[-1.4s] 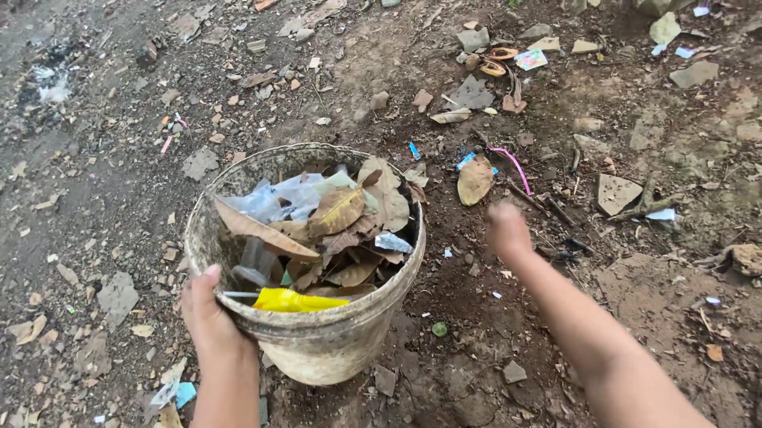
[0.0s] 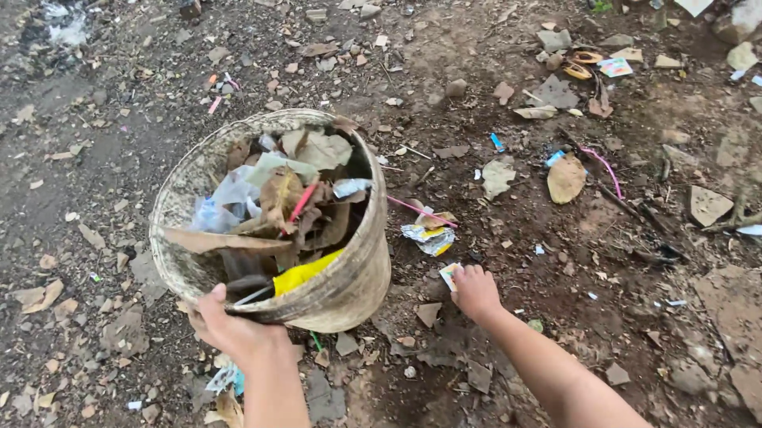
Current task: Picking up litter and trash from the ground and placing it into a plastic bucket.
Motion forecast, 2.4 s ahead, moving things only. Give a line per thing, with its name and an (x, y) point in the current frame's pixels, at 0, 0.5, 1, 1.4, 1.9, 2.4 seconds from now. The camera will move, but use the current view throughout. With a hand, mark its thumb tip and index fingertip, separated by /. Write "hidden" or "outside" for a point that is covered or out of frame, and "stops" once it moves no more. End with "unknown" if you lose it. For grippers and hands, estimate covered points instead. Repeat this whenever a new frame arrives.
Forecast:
dirty white plastic bucket: (274, 224) (306, 227) (283, 221) (268, 223) (250, 229) (271, 230)
colorful square drink sachet: (450, 276) (362, 140) (240, 197) (224, 212) (196, 225) (208, 228)
silver-yellow foil wrapper with pink straw and leaf: (429, 232) (429, 232) (429, 232) (411, 238) (407, 148) (287, 175)
left hand: (224, 287)/(199, 288) (262, 284)/(230, 275) (223, 274)/(200, 266) (200, 289)/(208, 269) (187, 304)/(182, 282) (221, 302)/(200, 291)
right hand: (455, 297)/(459, 276) (400, 161)/(414, 98) (453, 253)/(435, 209) (432, 266)/(412, 240) (417, 177)/(413, 175) (320, 175)/(286, 132)

